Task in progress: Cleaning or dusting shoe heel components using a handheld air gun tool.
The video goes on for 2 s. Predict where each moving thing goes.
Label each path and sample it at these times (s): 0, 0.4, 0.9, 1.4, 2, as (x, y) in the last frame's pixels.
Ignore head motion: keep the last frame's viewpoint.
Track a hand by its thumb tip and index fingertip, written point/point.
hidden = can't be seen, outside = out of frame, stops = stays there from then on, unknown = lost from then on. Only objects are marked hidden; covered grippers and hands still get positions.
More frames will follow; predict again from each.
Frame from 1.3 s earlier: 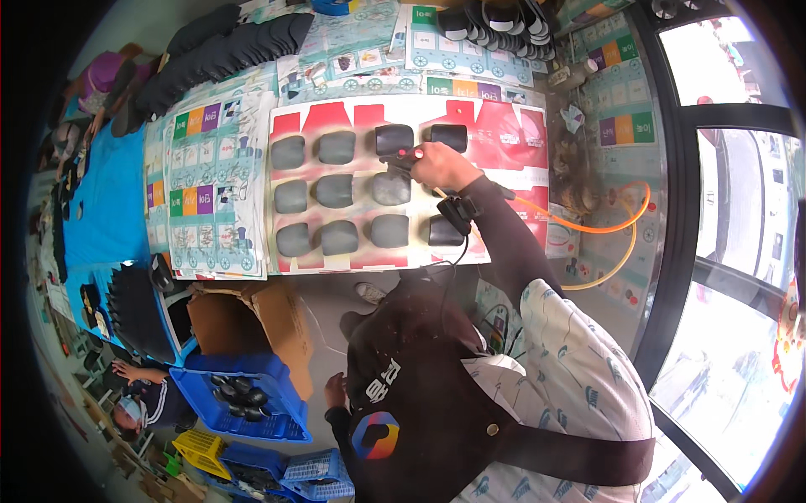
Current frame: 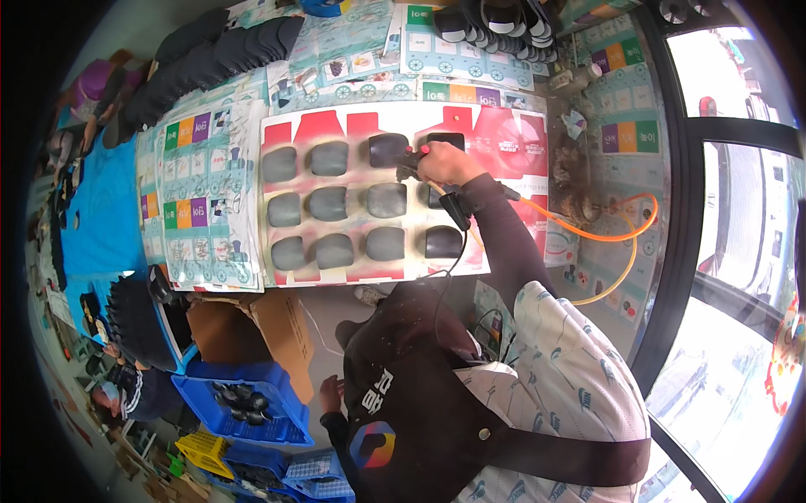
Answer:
black air spray gun with orange hose: (413, 163) (418, 172) (417, 184) (417, 154) (427, 156)
right hand: (428, 172)/(433, 178) (432, 183)/(441, 186) (433, 205)/(431, 203) (428, 160)/(422, 159) (433, 167)/(434, 155)

